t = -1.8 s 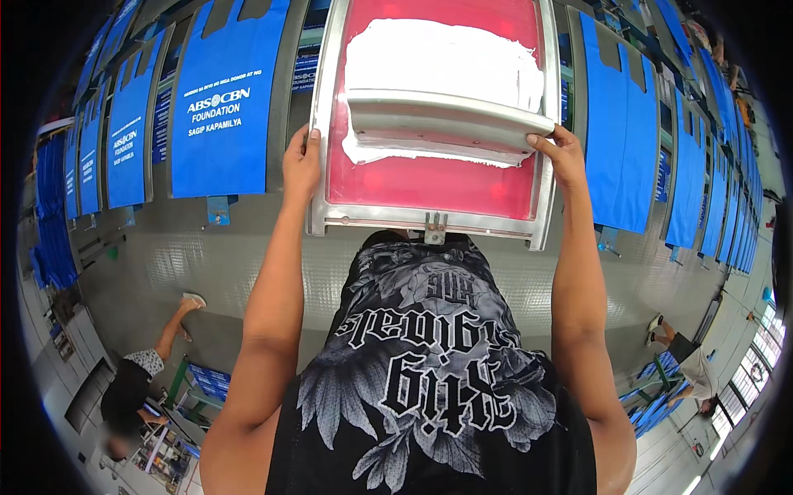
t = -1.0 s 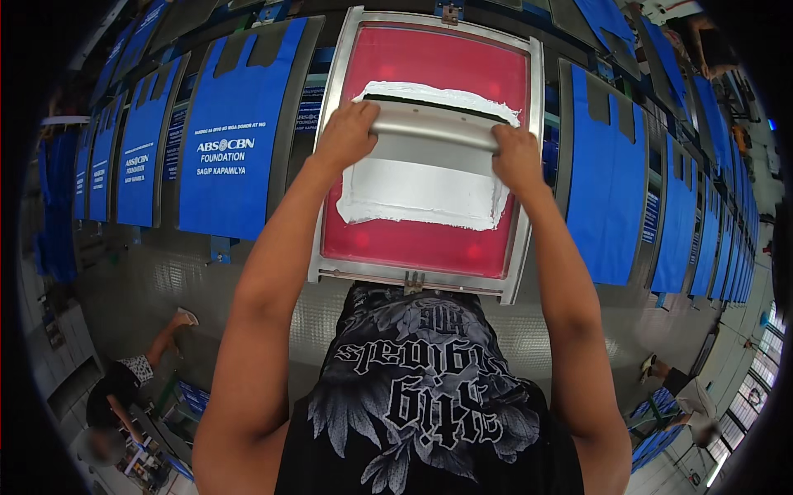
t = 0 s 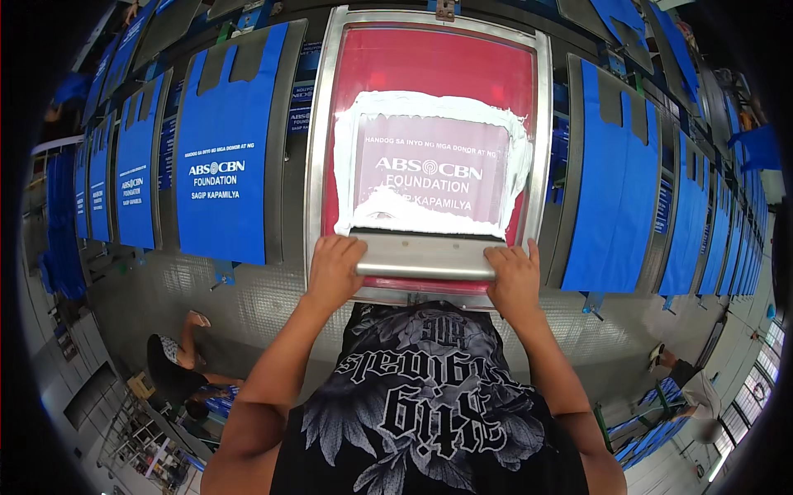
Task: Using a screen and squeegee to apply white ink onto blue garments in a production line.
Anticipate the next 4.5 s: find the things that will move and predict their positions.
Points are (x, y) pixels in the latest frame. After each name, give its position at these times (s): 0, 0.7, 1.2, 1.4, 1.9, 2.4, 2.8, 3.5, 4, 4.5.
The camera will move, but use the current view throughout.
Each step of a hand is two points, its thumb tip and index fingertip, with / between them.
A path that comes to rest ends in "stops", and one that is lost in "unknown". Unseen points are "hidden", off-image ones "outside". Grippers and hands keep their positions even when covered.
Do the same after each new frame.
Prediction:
red printing screen with aluminum frame: (432, 151) (432, 151) (432, 151) (422, 151) (430, 144) (418, 154) (420, 153) (474, 159) (470, 169) (472, 172)
metal-handled squeegee: (425, 257) (430, 181) (432, 83) (423, 89) (407, 190) (422, 233) (427, 189) (477, 200) stops
left hand: (355, 258)/(365, 242) (362, 186)/(365, 171) (370, 189)/(353, 173) (412, 315)/(403, 323) (425, 317)/(421, 332) (417, 300)/(405, 319) (298, 214)/(290, 208) (375, 200)/(372, 189) stops
right hand: (502, 272)/(488, 250) (511, 205)/(498, 181) (527, 106)/(509, 82) (510, 107)/(493, 84) (479, 212)/(457, 188) (504, 253)/(505, 230) (504, 213)/(507, 201) (534, 223)/(538, 212) (537, 210)/(539, 200) (537, 213)/(539, 201)

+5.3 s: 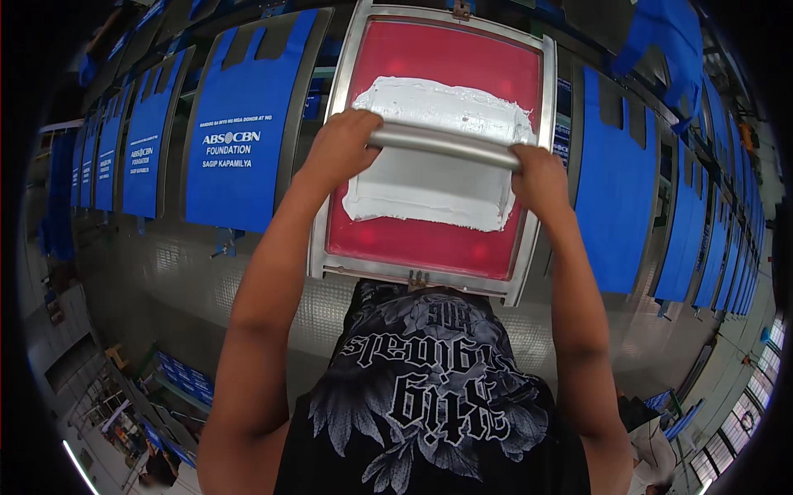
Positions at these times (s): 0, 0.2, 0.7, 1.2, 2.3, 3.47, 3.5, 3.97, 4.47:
red printing screen with aluminum frame: (437, 145) (437, 145) (437, 145) (437, 145) (437, 145) (431, 139) (427, 140) (429, 147) (616, 263)
metal-handled squeegee: (442, 146) (441, 153) (441, 156) (431, 198) (440, 65) (422, 214) (423, 213) (432, 182) (619, 329)
left hand: (373, 147)/(381, 127) (376, 164)/(385, 140) (380, 159)/(380, 142) (363, 203)/(371, 185) (379, 132)/(356, 115) (417, 284)/(407, 300) (415, 283)/(406, 299) (304, 186)/(306, 178) (516, 262)/(513, 230)
right hand: (525, 173)/(515, 151) (508, 177)/(500, 162) (514, 178)/(505, 165) (509, 214)/(495, 195) (528, 98)/(514, 76) (500, 238)/(498, 214) (507, 234)/(507, 211) (513, 206)/(516, 191) (650, 388)/(665, 368)

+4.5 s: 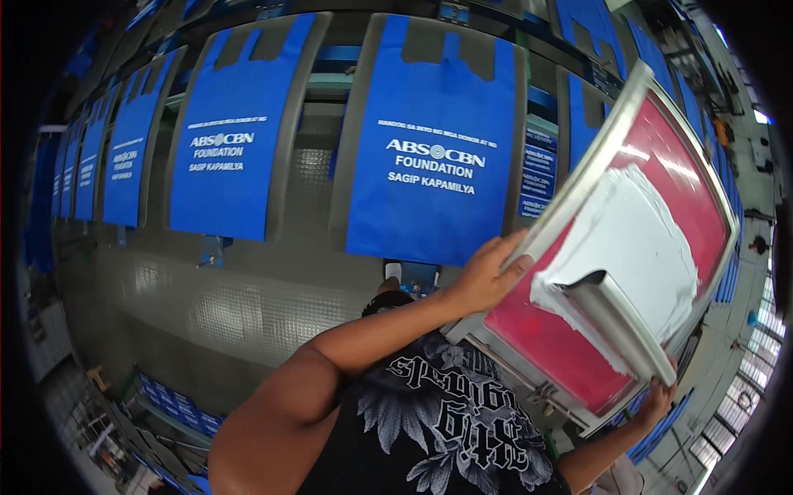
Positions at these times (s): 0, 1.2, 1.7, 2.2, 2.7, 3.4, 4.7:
red printing screen with aluminum frame: (613, 260) (594, 204) (590, 213) (595, 201) stops
metal-handled squeegee: (619, 324) (598, 236) (595, 229) (592, 253) (610, 192) (610, 178) (613, 166)
left hand: (526, 260)/(519, 230) (538, 236)/(521, 222) (534, 223)/(515, 214) (577, 249)/(568, 224) (578, 189)/(586, 173) (586, 172)/(581, 160) (592, 163)/(585, 147)
right hand: (656, 376)/(667, 356) (641, 254)/(641, 237) (637, 247)/(636, 232) (636, 267)/(636, 251) (634, 211)/(633, 201) (639, 197)/(634, 184) (641, 186)/(632, 169)

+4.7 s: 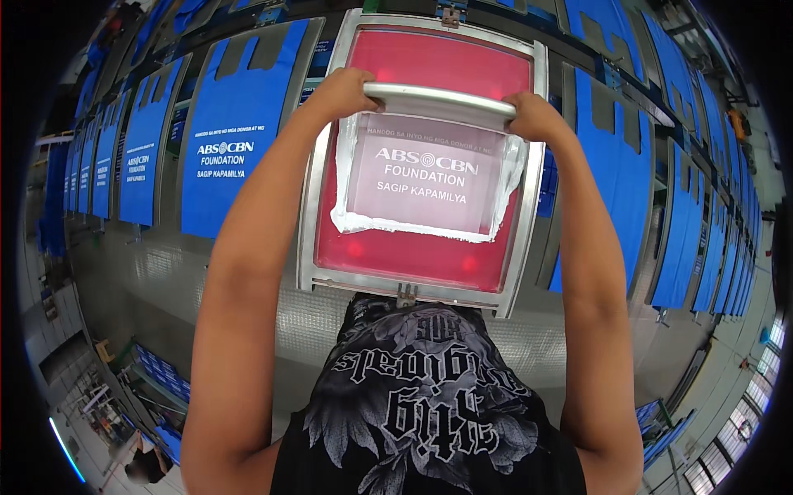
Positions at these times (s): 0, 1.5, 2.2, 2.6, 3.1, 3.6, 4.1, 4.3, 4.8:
red printing screen with aluminum frame: (428, 155) (420, 154) (513, 176) (598, 208) (599, 215) (606, 212) stops
metal-handled squeegee: (437, 101) (416, 221) (513, 219) (601, 246) (600, 233) (598, 250) (616, 195) (602, 238) (612, 186)
left hand: (379, 106)/(372, 90) (405, 297)/(392, 314) (374, 217)/(365, 203) (520, 240)/(506, 225) (523, 229)/(504, 215) (538, 241)/(525, 218) (578, 188)/(586, 174) (558, 244)/(572, 225) (583, 179)/(581, 164)
right hand: (516, 124)/(501, 103) (499, 245)/(501, 222) (583, 245)/(583, 231) (644, 268)/(643, 254) (642, 252)/(641, 240) (639, 270)/(641, 255) (645, 218)/(644, 204) (632, 257)/(630, 244) (646, 209)/(641, 194)

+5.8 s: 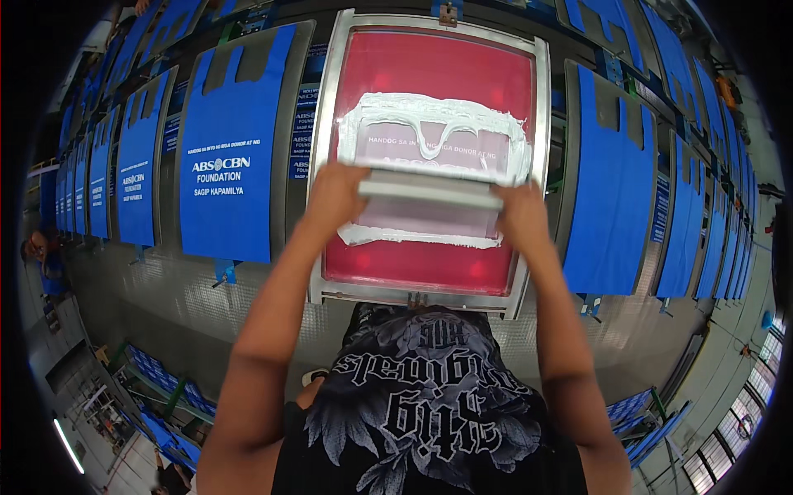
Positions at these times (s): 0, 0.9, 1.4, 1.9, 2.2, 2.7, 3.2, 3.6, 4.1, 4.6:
red printing screen with aluminum frame: (431, 155) (428, 161) (426, 156) (424, 159) (418, 171) (566, 188) (593, 202) (588, 205) (583, 195) (581, 190)
metal-handled squeegee: (430, 192) (424, 96) (408, 222) (421, 225) (425, 197) (580, 233) (605, 242) (605, 226) (597, 235) (621, 220)
left hand: (364, 193)/(366, 177) (423, 310)/(421, 323) (425, 315)/(419, 330) (415, 308)/(398, 321) (298, 212)/(296, 208) (475, 229)/(459, 210) (533, 247)/(521, 230) (532, 232)/(516, 219) (527, 230)/(508, 216) (588, 211)/(592, 202)
right hand: (509, 214)/(496, 191) (500, 114)/(483, 91) (485, 241)/(465, 220) (506, 243)/(508, 222) (500, 216)/(503, 199) (634, 265)/(635, 246) (645, 260)/(645, 248) (648, 246)/(647, 234) (640, 251)/(639, 239) (650, 240)/(647, 222)

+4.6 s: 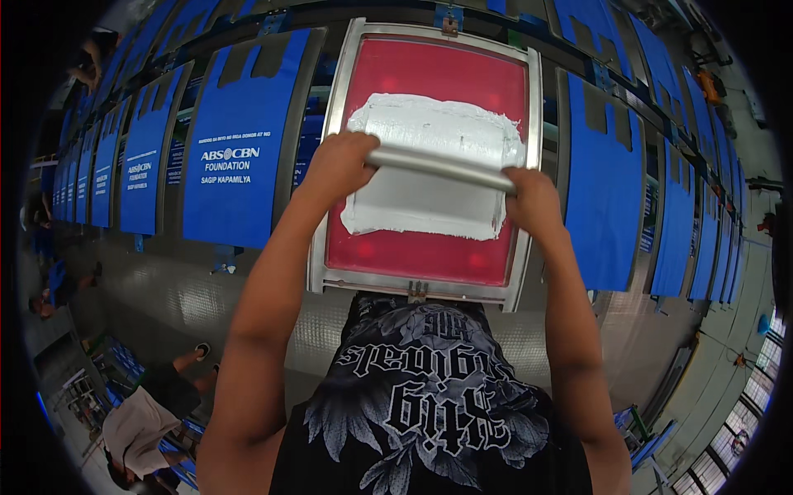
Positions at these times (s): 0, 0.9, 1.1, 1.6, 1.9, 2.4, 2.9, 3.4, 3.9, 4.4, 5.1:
red printing screen with aluminum frame: (431, 157) (431, 157) (431, 157) (431, 157) (431, 157) (431, 157) (436, 157) (429, 153) (416, 153) (538, 180) (565, 194)
metal-handled squeegee: (440, 168) (446, 134) (427, 244) (426, 245) (442, 143) (439, 99) (429, 107) (413, 236) (423, 195) (564, 228) (599, 224)
left hand: (372, 161)/(373, 149) (386, 135)/(383, 120) (358, 242)/(370, 222) (355, 235)/(365, 220) (388, 143)/(386, 126) (392, 245)/(382, 244) (425, 311)/(420, 325) (420, 298)/(411, 313) (298, 202)/(292, 199) (454, 220)/(440, 206) (522, 222)/(501, 212)
right hand: (517, 196)/(507, 172) (519, 158)/(507, 137) (501, 255)/(487, 233) (505, 254)/(491, 236) (513, 167)/(503, 150) (518, 116)/(502, 97) (497, 127)/(480, 107) (480, 252)/(475, 232) (490, 206)/(493, 197) (617, 251)/(616, 239) (641, 240)/(637, 229)

